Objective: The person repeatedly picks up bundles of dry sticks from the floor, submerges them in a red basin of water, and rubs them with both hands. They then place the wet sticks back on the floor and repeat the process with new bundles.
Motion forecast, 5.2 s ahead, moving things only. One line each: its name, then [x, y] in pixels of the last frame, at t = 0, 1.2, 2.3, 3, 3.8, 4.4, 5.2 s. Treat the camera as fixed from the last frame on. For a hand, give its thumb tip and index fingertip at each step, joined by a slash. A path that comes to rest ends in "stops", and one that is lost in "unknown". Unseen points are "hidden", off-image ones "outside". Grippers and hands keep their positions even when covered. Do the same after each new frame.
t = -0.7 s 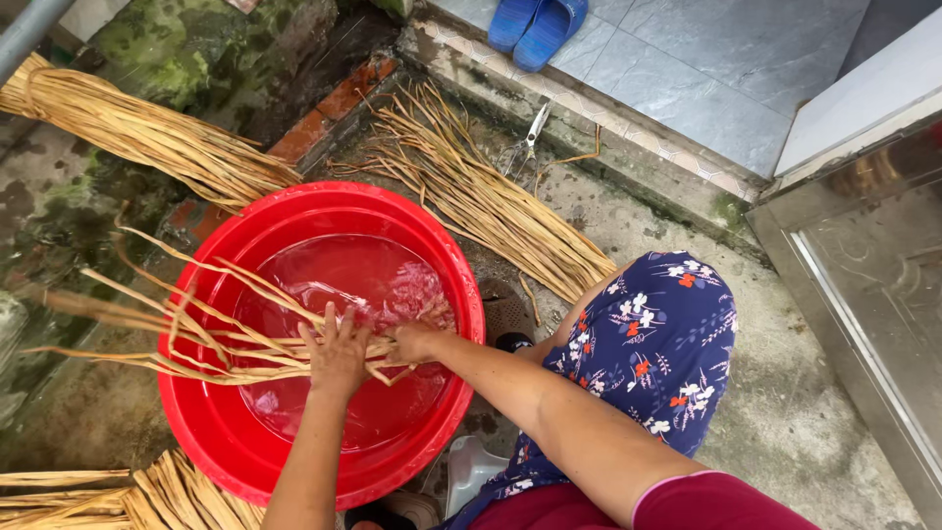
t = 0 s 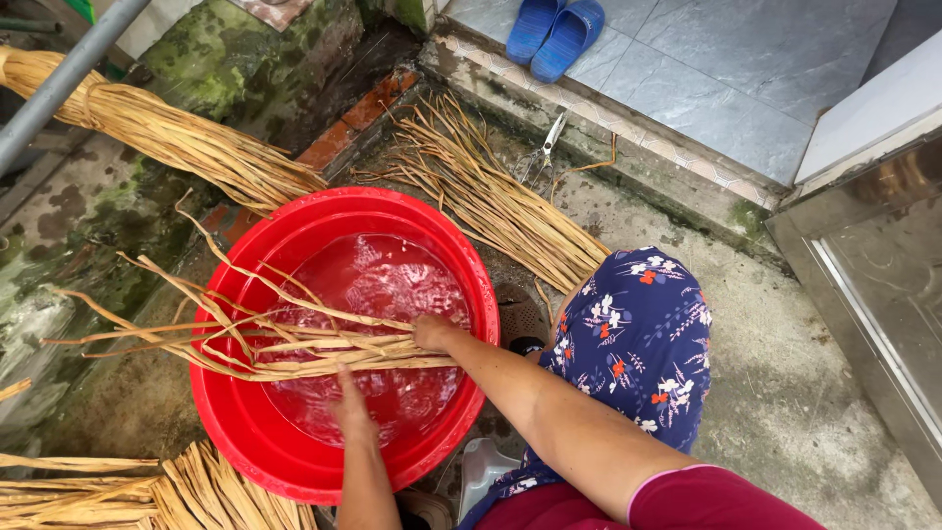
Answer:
small bundle of dried stalks: [302, 346] [321, 338] [310, 320] [304, 329] [348, 332] [326, 328] [407, 288]
left hand: [341, 359]/[321, 403] [404, 357]/[403, 368] [312, 339]/[342, 317] [339, 342]/[367, 327] [363, 352]/[361, 364] [412, 363]/[415, 371] [447, 375]/[436, 380]
right hand: [412, 335]/[410, 332] [418, 346]/[429, 349] [327, 358]/[325, 334] [347, 361]/[347, 353] [413, 333]/[404, 330] [355, 374]/[369, 322] [394, 295]/[407, 290]

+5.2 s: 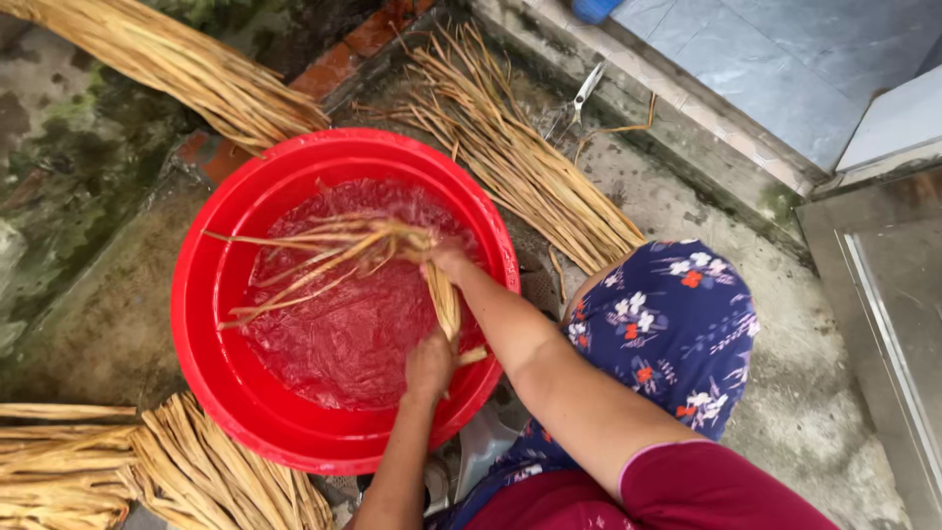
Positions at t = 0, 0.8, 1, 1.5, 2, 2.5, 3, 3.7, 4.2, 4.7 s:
small bundle of dried stalks: [412, 243] [346, 301] [350, 277] [373, 277] [378, 299] [453, 324] [406, 338] [420, 362] [387, 361] [388, 362]
left hand: [450, 339]/[437, 342] [313, 314]/[346, 304] [355, 297]/[384, 277] [368, 293]/[387, 285] [378, 286]/[381, 283] [474, 327]/[470, 309] [365, 292]/[383, 281] [381, 310]/[400, 302] [368, 299]/[389, 291] [364, 296]/[386, 287]
right hand: [399, 250]/[412, 246] [338, 327]/[337, 329] [359, 278]/[362, 271] [371, 274]/[379, 252] [365, 273]/[382, 277] [416, 307]/[420, 274] [344, 294]/[349, 297] [392, 273]/[394, 260] [360, 273]/[352, 244] [375, 271]/[373, 248]

